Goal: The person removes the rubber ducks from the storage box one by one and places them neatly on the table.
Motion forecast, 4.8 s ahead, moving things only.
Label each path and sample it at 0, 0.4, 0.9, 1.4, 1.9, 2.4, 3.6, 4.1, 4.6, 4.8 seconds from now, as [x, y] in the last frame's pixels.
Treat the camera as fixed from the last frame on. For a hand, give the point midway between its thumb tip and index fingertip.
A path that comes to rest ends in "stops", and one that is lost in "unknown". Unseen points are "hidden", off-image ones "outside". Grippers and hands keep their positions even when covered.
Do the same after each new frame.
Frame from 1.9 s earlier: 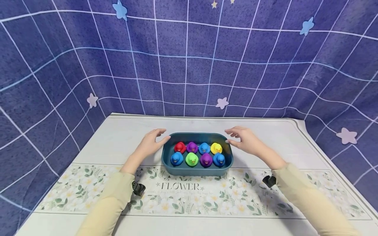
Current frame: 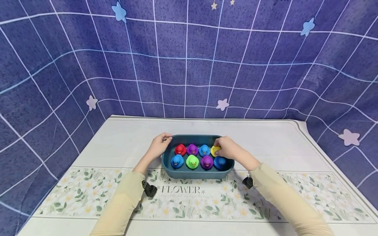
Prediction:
yellow rubber duck: [215, 151] [217, 149] [218, 145] [220, 143] [227, 142] [233, 143] [233, 152] stops
right hand: [211, 150] [211, 147] [214, 144] [215, 142] [224, 141] [230, 141] [228, 149] stops

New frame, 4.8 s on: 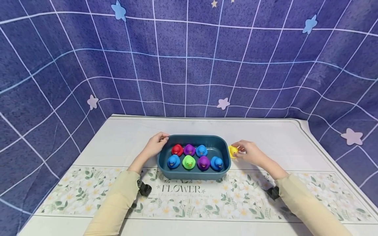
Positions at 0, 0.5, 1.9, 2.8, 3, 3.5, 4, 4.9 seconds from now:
right hand: [229, 151] [231, 142] [199, 144] [195, 149] [195, 150] [196, 151] [196, 151] [196, 148]

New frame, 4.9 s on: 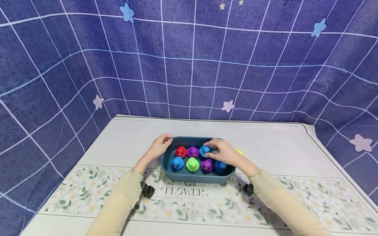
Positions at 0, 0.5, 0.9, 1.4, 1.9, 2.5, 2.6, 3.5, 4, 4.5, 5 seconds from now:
blue rubber duck: [206, 151] [213, 148] [221, 146] [230, 146] [238, 147] [246, 150] [247, 150] [251, 154] stops
right hand: [200, 150] [208, 148] [216, 146] [226, 146] [236, 146] [244, 149] [245, 149] [249, 153] [248, 154] [248, 154] [247, 150]

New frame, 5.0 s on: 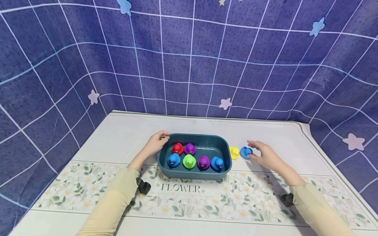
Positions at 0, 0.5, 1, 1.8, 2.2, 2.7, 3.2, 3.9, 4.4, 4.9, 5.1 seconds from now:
right hand: [244, 148] [238, 145] [228, 142] [211, 142] [203, 142] [196, 144] [188, 146] stops

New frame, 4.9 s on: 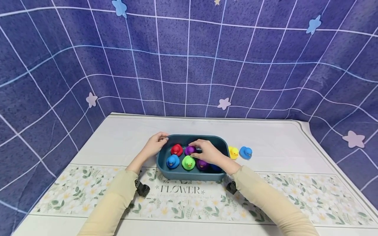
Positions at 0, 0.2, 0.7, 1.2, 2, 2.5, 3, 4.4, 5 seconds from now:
purple rubber duck: [190, 150] [189, 150] [189, 150] [189, 149] [189, 148] [197, 146] [202, 145] [223, 141] [235, 143]
right hand: [186, 150] [186, 149] [185, 149] [185, 148] [185, 147] [193, 145] [198, 144] [221, 141] [232, 142]

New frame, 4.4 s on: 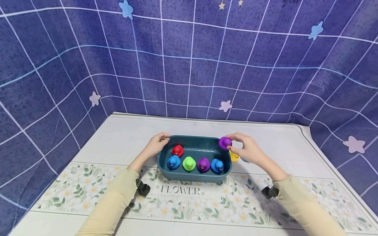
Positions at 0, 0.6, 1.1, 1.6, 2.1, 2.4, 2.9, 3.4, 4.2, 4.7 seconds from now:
purple rubber duck: [225, 143] [236, 145] [243, 146] [250, 149] [259, 147] [260, 149] [259, 152] [260, 154] stops
right hand: [223, 143] [234, 144] [241, 146] [248, 148] [257, 147] [259, 147] [259, 150] [259, 152] [258, 153] [249, 143]

